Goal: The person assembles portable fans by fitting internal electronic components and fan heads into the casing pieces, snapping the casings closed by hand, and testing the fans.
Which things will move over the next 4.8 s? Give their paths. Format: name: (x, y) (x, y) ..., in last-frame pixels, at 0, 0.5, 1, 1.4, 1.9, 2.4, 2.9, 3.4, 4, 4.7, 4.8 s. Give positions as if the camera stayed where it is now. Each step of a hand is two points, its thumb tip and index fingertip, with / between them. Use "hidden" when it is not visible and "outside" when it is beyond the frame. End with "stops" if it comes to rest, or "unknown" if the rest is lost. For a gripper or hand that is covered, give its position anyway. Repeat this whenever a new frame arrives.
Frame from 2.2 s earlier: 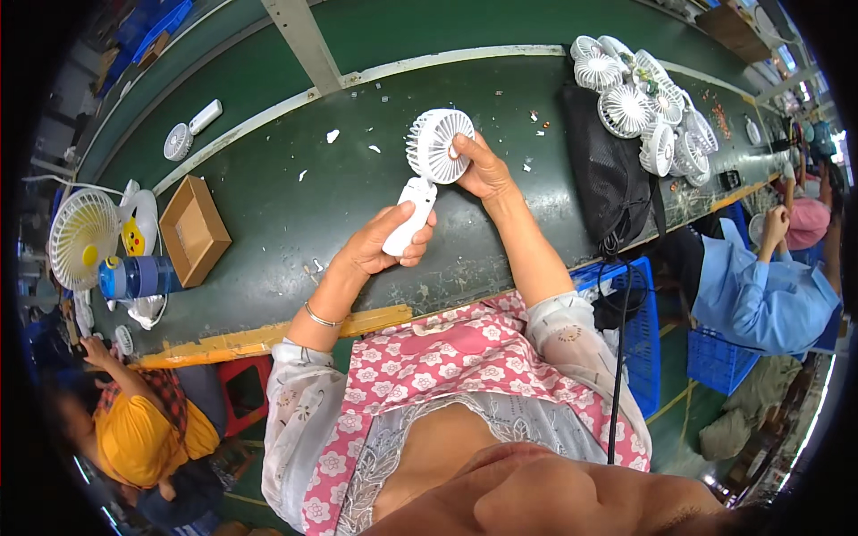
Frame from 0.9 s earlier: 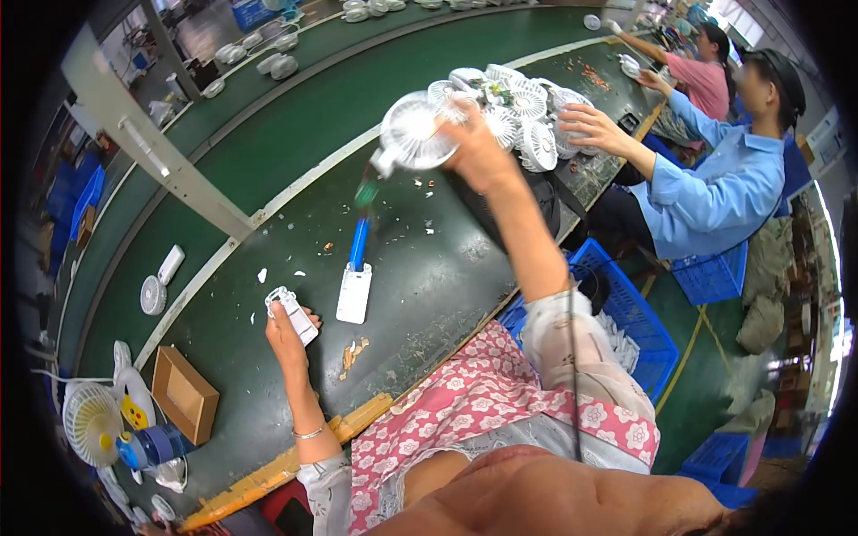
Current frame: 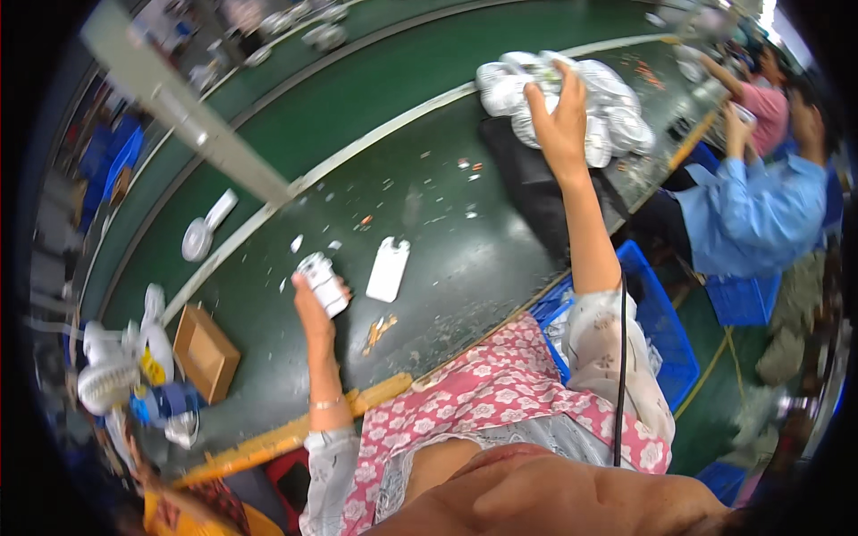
white handheld fan: (205, 229) (205, 229) (228, 199) (201, 226) (393, 259) (440, 252) (415, 234) (364, 258) (372, 228) (362, 225) (346, 236)
white plastic casing half: (323, 284) (385, 256) (412, 212) (386, 229) hidden hidden hidden (379, 222) stops
left hand: (296, 272)/(331, 267) (293, 205)/(301, 218) (251, 171)/(241, 187) (227, 223)/(210, 220) (374, 277)/(365, 254) (397, 288)/(420, 290) (405, 267)/(411, 281) (423, 271)/(419, 284) (402, 290)/(414, 297) (407, 290)/(391, 279) (401, 290)/(376, 274)
right hand: (530, 93)/(555, 71) (375, 242)/(364, 245) (400, 207)/(398, 196) (375, 248)/(389, 210) (397, 208)/(379, 192) (415, 202)/(387, 197) (430, 183)/(399, 179) (429, 182)/(402, 182) (418, 210)/(390, 201) (425, 208)/(389, 192) (437, 219)/(385, 193)

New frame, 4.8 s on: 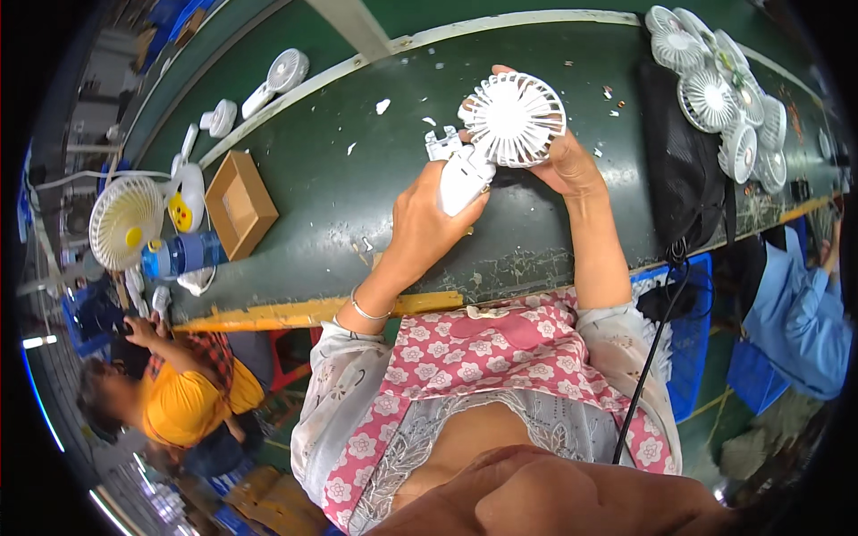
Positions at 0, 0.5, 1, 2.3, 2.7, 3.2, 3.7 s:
white handheld fan: (499, 137) (475, 118) (445, 116) (443, 109) (384, 134) (356, 226) (357, 231)
left hand: (481, 198)/(456, 170) (480, 213)/(456, 182) (448, 192)/(487, 205) (470, 201)/(441, 158) (469, 199)/(440, 155) (474, 191)/(444, 150) (468, 186)/(437, 148)
right hand: (563, 138)/(498, 82) (535, 105)/(478, 97) (552, 115)/(482, 91) (527, 125)/(486, 93) (535, 132)/(487, 87) (534, 129)/(486, 82) (523, 124)/(482, 79)

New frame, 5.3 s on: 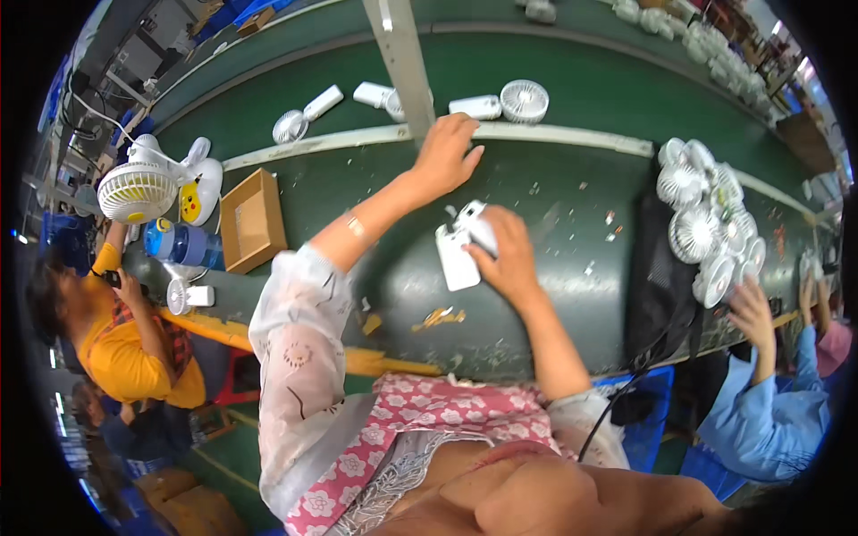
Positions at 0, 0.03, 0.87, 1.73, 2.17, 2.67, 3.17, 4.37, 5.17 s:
white handheld fan: (507, 103) (512, 105) (519, 223) (516, 255) (508, 252) (511, 260) (479, 263) (510, 206) (485, 188)
white plastic casing half: hidden hidden hidden hidden hidden hidden hidden (525, 258) (494, 239)
left hand: (475, 149)/(474, 125) (490, 138)/(489, 114) (487, 247)/(477, 219) (491, 296)/(487, 304) (464, 253)/(493, 301) (467, 279)/(486, 313) (463, 321)/(454, 312) (488, 223)/(495, 237) (446, 173)/(478, 187)
right hand: (468, 248)/(489, 215) (468, 250)/(488, 217) (550, 212)/(537, 189) (555, 234)/(533, 204) (530, 222)/(524, 210) (535, 242)/(523, 212) (493, 244)/(480, 228) (521, 223)/(513, 203) (552, 218)/(553, 196)

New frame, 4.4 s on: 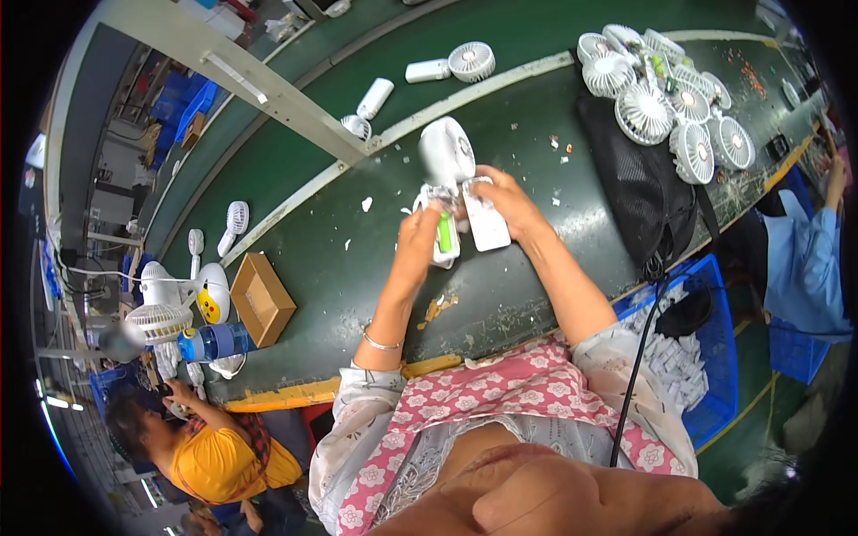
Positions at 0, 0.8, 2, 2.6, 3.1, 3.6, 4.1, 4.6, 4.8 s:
white handheld fan: (445, 177) (419, 171) (699, 28) hidden hidden hidden hidden hidden hidden
white handheld fan: (365, 114) (365, 114) (365, 114) (365, 114) (443, 61) (428, 54) (403, 233) (393, 214) (396, 219)
white handheld fan: (456, 63) (456, 63) (456, 63) (456, 63) (538, 30) (520, 44) (509, 119) (531, 124) (531, 124)
white plastic casing half: hidden hidden (448, 198) (386, 204) (377, 205) stops
white plastic casing half: (414, 248) (414, 248) (441, 237) (364, 255) (362, 252) stops
white plastic casing half: (485, 216) (448, 213) (452, 219) (438, 219) stops
left hand: (435, 202)/(452, 210) (381, 178)/(416, 175) (467, 246)/(443, 191) (408, 245)/(394, 208) (472, 95)/(444, 62) (453, 71)/(428, 61) (366, 209)/(397, 214) (428, 234)/(442, 224) (433, 247)/(439, 251)
right hand: (469, 187)/(457, 172) (491, 168)/(478, 148) (717, 38)/(718, 38) (608, 13)/outside (556, 57)/(550, 21) (549, 56)/(530, 23) (470, 181)/(459, 121) (432, 276)/(431, 248) (450, 231)/(455, 226)

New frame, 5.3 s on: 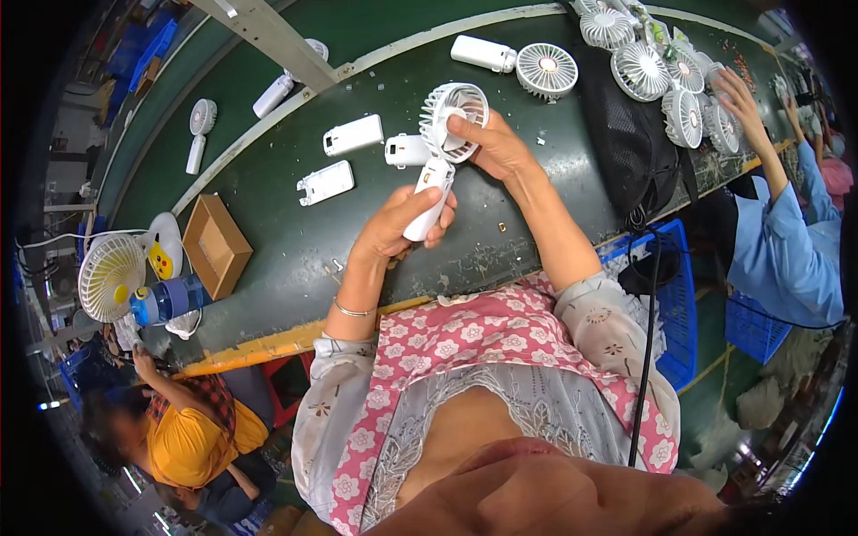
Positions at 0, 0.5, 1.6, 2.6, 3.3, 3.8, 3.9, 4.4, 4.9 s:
white handheld fan: (445, 147) (442, 143) outside hidden hidden hidden hidden hidden hidden
white handheld fan: (524, 64) (524, 64) (524, 64) (527, 59) (433, 193) (420, 168) (415, 152) (472, 67) (737, 7)
white plastic casing half: (408, 150) (408, 150) (418, 145) (317, 179) stops
white plastic casing half: hidden hidden (460, 183) (368, 185) (352, 190) stops
white plastic casing half: hidden hidden hidden hidden hidden hidden hidden (334, 162) (355, 186)
left hand: (438, 188)/(450, 203) (449, 187)/(442, 201) (469, 162)/(446, 130) (398, 171)/(372, 137) (395, 239)/(450, 240) (429, 220)/(428, 216) (422, 207)/(416, 194) (302, 145)/(354, 138) (363, 174)/(345, 165)
right hand: (453, 121)/(438, 106) (448, 116)/(439, 105) outside (546, 95)/(547, 35) (466, 173)/(441, 127) (441, 132)/(428, 117) (437, 118)/(423, 101) (509, 51)/(481, 48) (725, 4)/(766, 23)

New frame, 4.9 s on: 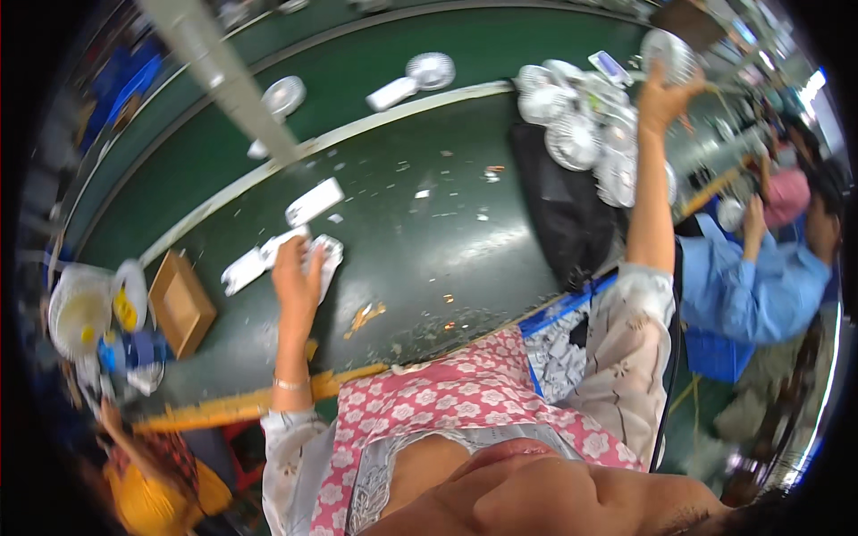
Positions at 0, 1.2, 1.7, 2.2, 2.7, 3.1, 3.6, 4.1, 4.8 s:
white handheld fan: (416, 78) (451, 54) (410, 184) (399, 217) stops
white handheld fan: (277, 107) (277, 107) (277, 107) (372, 63) (359, 74) (258, 282) (319, 282) (345, 240) (377, 169)
white plastic casing half: (312, 261) (342, 276) stops
left hand: (320, 249)/(304, 241) (325, 234)/(302, 224) (316, 227)/(302, 221) (319, 228)/(302, 221) (320, 224)/(287, 216) (315, 255)/(334, 241) (321, 289)/(356, 299) (377, 269)/(366, 256) (301, 224)/(327, 215)
right hand: (653, 58)/(693, 65) (440, 76)/(447, 54) (446, 193)/(436, 146) (365, 96)/(364, 90) (381, 96)/(385, 78) (356, 308)/(323, 289) (369, 206)/(350, 189) (397, 178)/(387, 166) (422, 146)/(395, 140)

